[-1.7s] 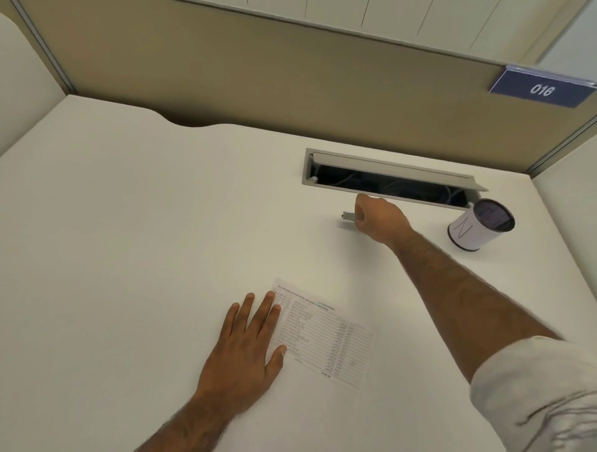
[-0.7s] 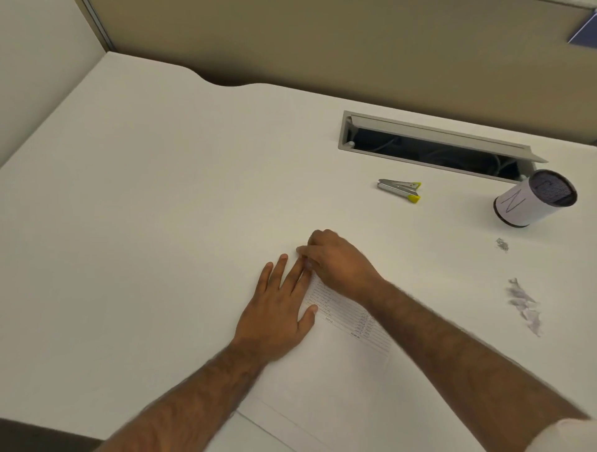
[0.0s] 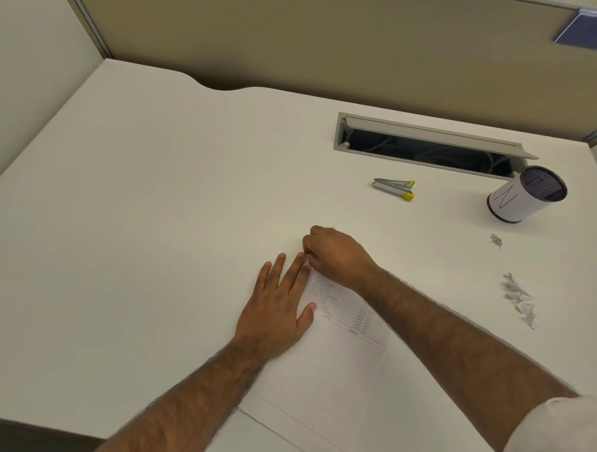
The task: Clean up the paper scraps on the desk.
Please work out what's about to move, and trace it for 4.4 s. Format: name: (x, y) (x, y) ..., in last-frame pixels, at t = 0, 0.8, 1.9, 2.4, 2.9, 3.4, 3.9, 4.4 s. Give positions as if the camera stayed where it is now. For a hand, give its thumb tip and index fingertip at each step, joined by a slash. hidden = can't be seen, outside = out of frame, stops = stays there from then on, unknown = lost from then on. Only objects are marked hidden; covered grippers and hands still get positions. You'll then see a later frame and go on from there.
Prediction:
left hand: (313, 302)/(304, 265) (312, 301)/(304, 264) (307, 305)/(301, 269) (317, 300)/(302, 274) (316, 303)/(303, 271) (316, 302)/(304, 271) (315, 300)/(306, 267) (337, 273)/(323, 242)
right hand: (310, 250)/(312, 255) (312, 252)/(308, 250) (331, 241)/(330, 245) (523, 251)/(517, 256) (531, 245)/(534, 248) (531, 260)/(525, 253) (358, 356)/(354, 335) (361, 358)/(355, 338)

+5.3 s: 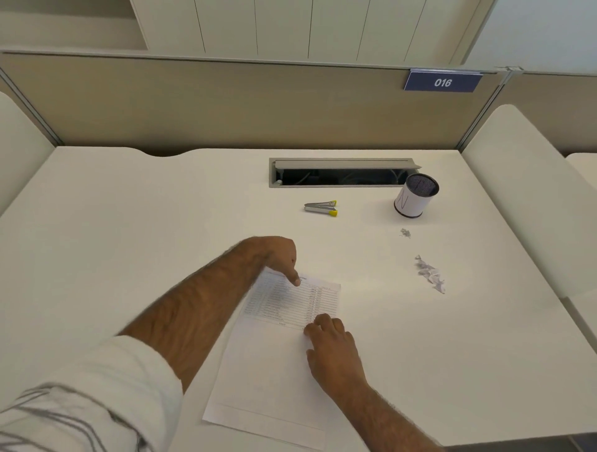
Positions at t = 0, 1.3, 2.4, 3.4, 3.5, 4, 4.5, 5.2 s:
stack of printed papers: (280, 345) (296, 243) (301, 241) (300, 240) (298, 244) (295, 244) (271, 245) (234, 229)
left hand: (299, 284)/(282, 274) (250, 254)/(249, 234) (251, 255)/(248, 245) (250, 259)/(249, 250) (252, 266)/(249, 256) (248, 252)/(251, 247) (226, 253)/(231, 253) (189, 240)/(195, 236)
right hand: (313, 348)/(307, 332) (339, 256)/(339, 236) (346, 262)/(341, 250) (342, 262)/(338, 254) (340, 267)/(336, 254) (350, 250)/(341, 244) (335, 227)/(330, 236) (335, 212)/(335, 205)

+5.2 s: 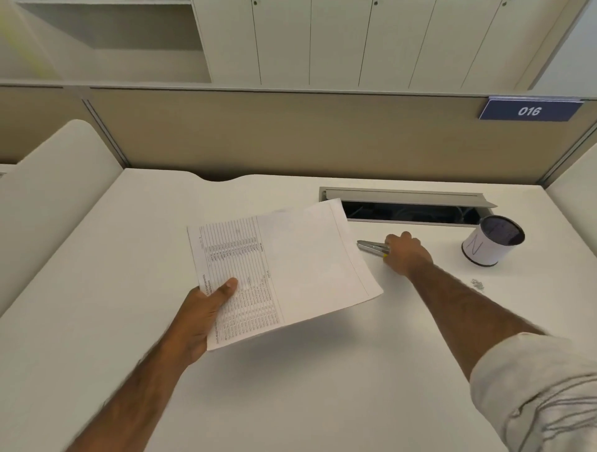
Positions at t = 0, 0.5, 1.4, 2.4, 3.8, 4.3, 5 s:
silver stapler with yellow tips: (377, 248) (396, 308) (308, 426) outside (396, 258) (374, 243) hidden
stack of printed papers: (282, 270) (311, 242) (340, 229) (365, 237) (283, 251) (273, 265) (310, 255)
left hand: (236, 283)/(241, 276) (263, 255)/(267, 252) (290, 244)/(293, 242) (310, 250)/(313, 249) (241, 267)/(246, 266) (232, 277)/(238, 271) (248, 229)/(256, 231)
right hand: (391, 254)/(391, 244) (388, 287)/(387, 287) (326, 317)/(289, 336) (308, 326)/(293, 339) (389, 268)/(388, 256) (378, 249)/(372, 239) (386, 171)/(393, 149)

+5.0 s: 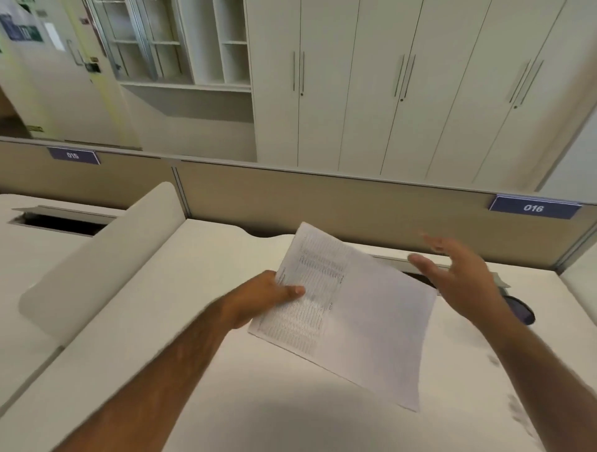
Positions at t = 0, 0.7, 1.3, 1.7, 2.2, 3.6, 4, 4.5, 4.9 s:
stack of printed papers: (350, 312) (405, 319) (414, 333) (417, 335) (435, 339) (431, 332) (430, 247) (404, 310) (409, 322)
left hand: (306, 287)/(309, 289) (328, 223)/(335, 224) (344, 208)/(350, 208) (350, 200)/(348, 201) (355, 206)/(370, 203) (434, 252)/(374, 199) (416, 254)/(425, 247) (338, 244)/(355, 239) (332, 253)/(344, 234)
right hand: (411, 256)/(416, 240) (462, 306)/(446, 289) (477, 323)/(460, 300) (484, 323)/(465, 297) (501, 326)/(480, 298) (469, 313)/(479, 297) (403, 323)/(406, 300) (540, 244)/(523, 243) (531, 215)/(528, 224)

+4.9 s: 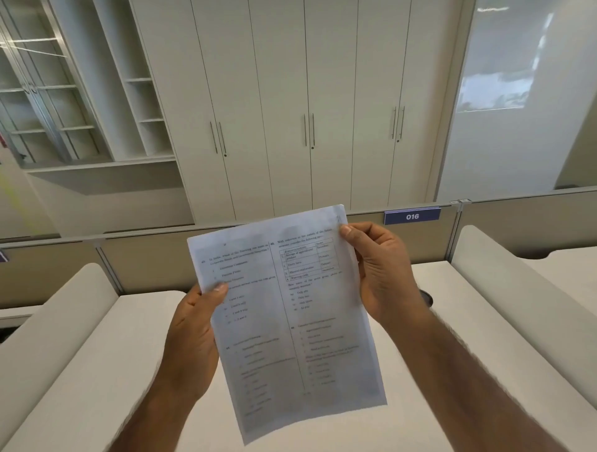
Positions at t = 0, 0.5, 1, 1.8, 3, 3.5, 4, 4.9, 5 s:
stack of printed papers: (287, 319) (283, 316) (277, 314) (285, 325) (292, 340) (302, 386) (300, 400) (251, 335) (251, 332)
left hand: (225, 284)/(235, 269) (221, 287)/(233, 279) (218, 288)/(229, 279) (222, 289)/(230, 277) (233, 311)/(244, 303) (261, 388)/(270, 381) (265, 400)/(263, 393) (218, 337)/(214, 327) (219, 335)/(215, 325)
right hand: (341, 230)/(341, 235) (337, 225)/(335, 228) (335, 220)/(339, 228) (338, 225)/(341, 222) (332, 332)/(323, 324) (335, 398)/(328, 388) (335, 412)/(327, 391) (285, 342)/(279, 334) (283, 336)/(279, 330)

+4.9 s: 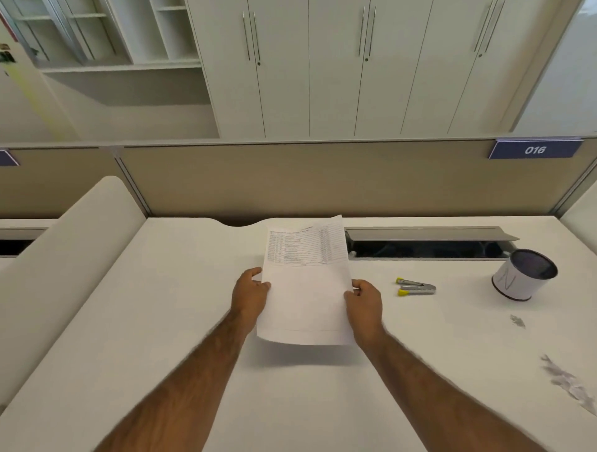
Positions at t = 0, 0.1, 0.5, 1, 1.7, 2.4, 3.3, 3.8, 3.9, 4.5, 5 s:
stack of printed papers: (305, 284) (303, 279) (299, 277) (299, 275) stops
pile of white paper scraps: (569, 382) (569, 382) (569, 382) (569, 382) (569, 382) (569, 382) (553, 377) (545, 377) (542, 379) (571, 333) (523, 248)
left hand: (266, 282)/(259, 269) (266, 279)/(259, 265) (265, 272)/(261, 261) (271, 269)/(262, 262) (281, 341)/(267, 313) (442, 405)/(412, 355) (497, 375)/(459, 337) stops
right hand: (350, 298)/(342, 288) (346, 290)/(339, 281) (336, 277)/(337, 268) (336, 279)/(338, 270) (361, 337)/(356, 326) (500, 445)/(484, 427) outside (564, 403)/(535, 351) (557, 394)/(532, 358) (583, 341)/(574, 340) (544, 250)/(531, 252)

